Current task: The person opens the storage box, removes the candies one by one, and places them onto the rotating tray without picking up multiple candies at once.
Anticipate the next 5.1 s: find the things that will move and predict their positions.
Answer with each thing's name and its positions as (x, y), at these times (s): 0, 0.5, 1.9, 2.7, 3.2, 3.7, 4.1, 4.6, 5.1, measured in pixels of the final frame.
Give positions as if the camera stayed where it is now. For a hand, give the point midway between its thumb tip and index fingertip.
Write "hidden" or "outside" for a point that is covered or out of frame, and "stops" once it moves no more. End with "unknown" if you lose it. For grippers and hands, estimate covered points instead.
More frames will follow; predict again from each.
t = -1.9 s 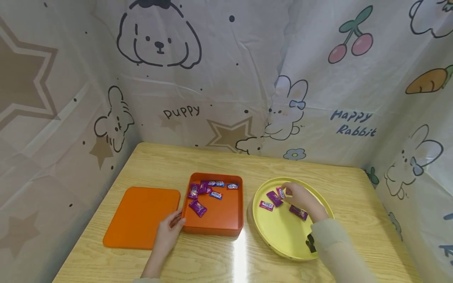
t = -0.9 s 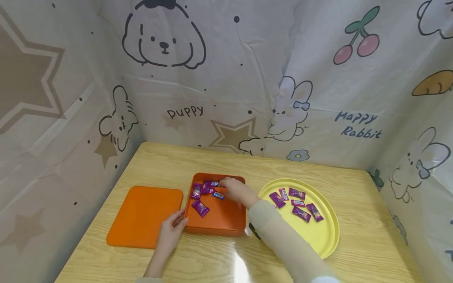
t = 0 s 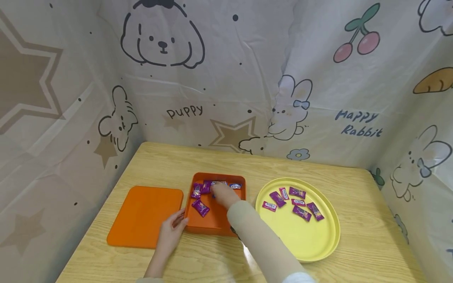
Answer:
blue wrapped candy: (216, 196) (214, 198) (254, 184) (286, 206) (287, 211) (288, 214) stops
right hand: (210, 194) (210, 196) (247, 184) (278, 203) (280, 208) (281, 210) (279, 206) (260, 188) (232, 182)

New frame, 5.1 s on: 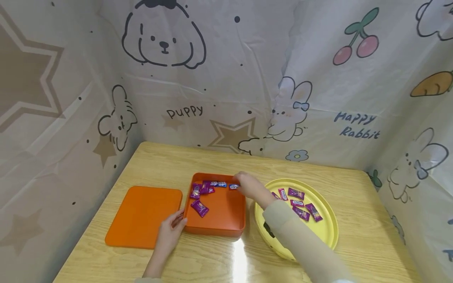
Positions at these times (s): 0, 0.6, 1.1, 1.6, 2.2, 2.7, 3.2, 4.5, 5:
blue wrapped candy: (234, 186) hidden hidden hidden hidden (226, 189) (240, 191) (313, 218) (316, 224)
right hand: (232, 182) (226, 185) (224, 185) (224, 186) (224, 187) (222, 188) (233, 191) (303, 216) (307, 221)

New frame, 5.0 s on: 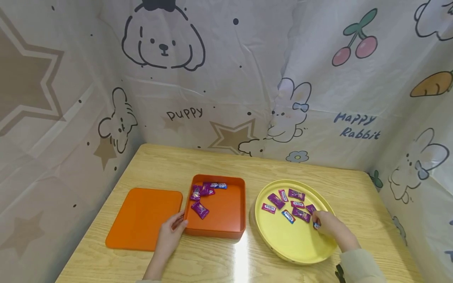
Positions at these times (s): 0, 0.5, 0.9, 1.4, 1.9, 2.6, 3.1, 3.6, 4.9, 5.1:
purple wrapped candy: (200, 210) (200, 210) (200, 210) (200, 210) (200, 210) (200, 210) hidden hidden (215, 202) (229, 203)
right hand: (308, 222) (307, 223) (305, 217) (273, 192) (226, 189) (195, 204) (193, 207) (193, 207) (210, 202) (223, 203)

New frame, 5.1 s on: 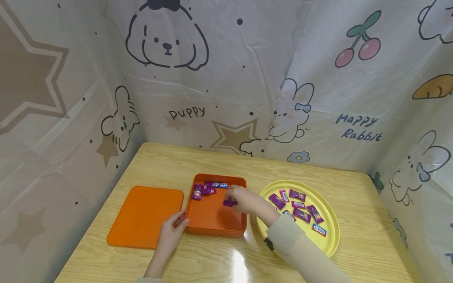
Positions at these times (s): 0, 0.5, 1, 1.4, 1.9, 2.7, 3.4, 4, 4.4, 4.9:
purple wrapped candy: (230, 202) (270, 206) (303, 220) (311, 230) (311, 235) (314, 240) stops
right hand: (225, 202) (263, 205) (294, 220) (302, 230) (303, 234) (301, 231) (254, 185) (219, 185) (217, 187) (217, 189)

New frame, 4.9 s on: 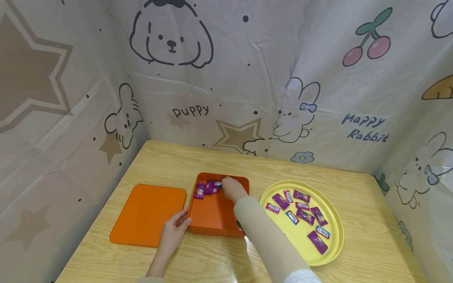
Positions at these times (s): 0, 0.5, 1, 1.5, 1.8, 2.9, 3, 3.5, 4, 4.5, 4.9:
blue wrapped candy: (224, 190) (222, 193) (223, 192) (225, 189) (235, 189) (271, 215) stops
right hand: (220, 188) (220, 190) (219, 189) (222, 188) (231, 189) (265, 213) (266, 214) (264, 215) (263, 215) (253, 196) (230, 187)

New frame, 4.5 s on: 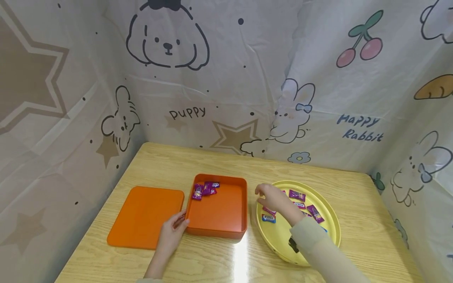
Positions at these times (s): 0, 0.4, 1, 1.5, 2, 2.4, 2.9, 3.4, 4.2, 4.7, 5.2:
purple wrapped candy: (207, 187) (207, 187) (207, 187) (205, 191) (204, 192) (204, 192) (209, 190) (214, 186) (253, 192) (275, 211) (284, 220)
right hand: (251, 196) (228, 188) (203, 188) (201, 190) (201, 191) (200, 194) (202, 192) (205, 188) (245, 196) (266, 211) (272, 220)

